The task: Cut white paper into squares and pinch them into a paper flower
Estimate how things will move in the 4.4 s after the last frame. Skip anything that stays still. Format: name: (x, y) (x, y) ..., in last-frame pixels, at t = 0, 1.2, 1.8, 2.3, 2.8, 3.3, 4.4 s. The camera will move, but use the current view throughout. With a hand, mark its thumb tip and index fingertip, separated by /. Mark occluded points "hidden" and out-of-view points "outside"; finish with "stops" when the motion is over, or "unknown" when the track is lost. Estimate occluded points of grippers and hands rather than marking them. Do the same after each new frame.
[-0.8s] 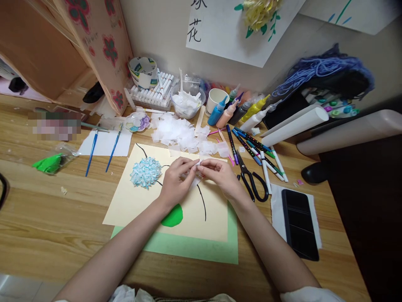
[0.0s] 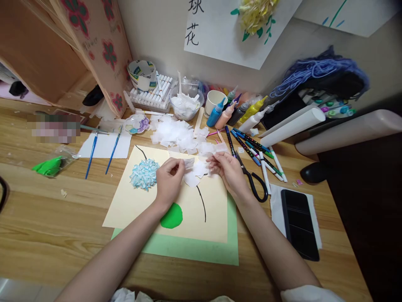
small stack of white paper squares: (188, 164) (197, 169) (195, 171) (193, 170) (196, 169) (193, 169) (196, 166)
left hand: (184, 161)/(187, 169) (192, 170)/(195, 168) (193, 170)/(193, 170) (192, 170)/(192, 170) (194, 170)/(196, 167) (191, 168)/(191, 164) (195, 170)/(199, 163)
right hand: (212, 156)/(212, 156) (200, 166)/(200, 166) (196, 169)/(192, 167) (197, 169)/(192, 169) (197, 169)/(197, 167) (194, 173)/(197, 167) (198, 168)/(203, 166)

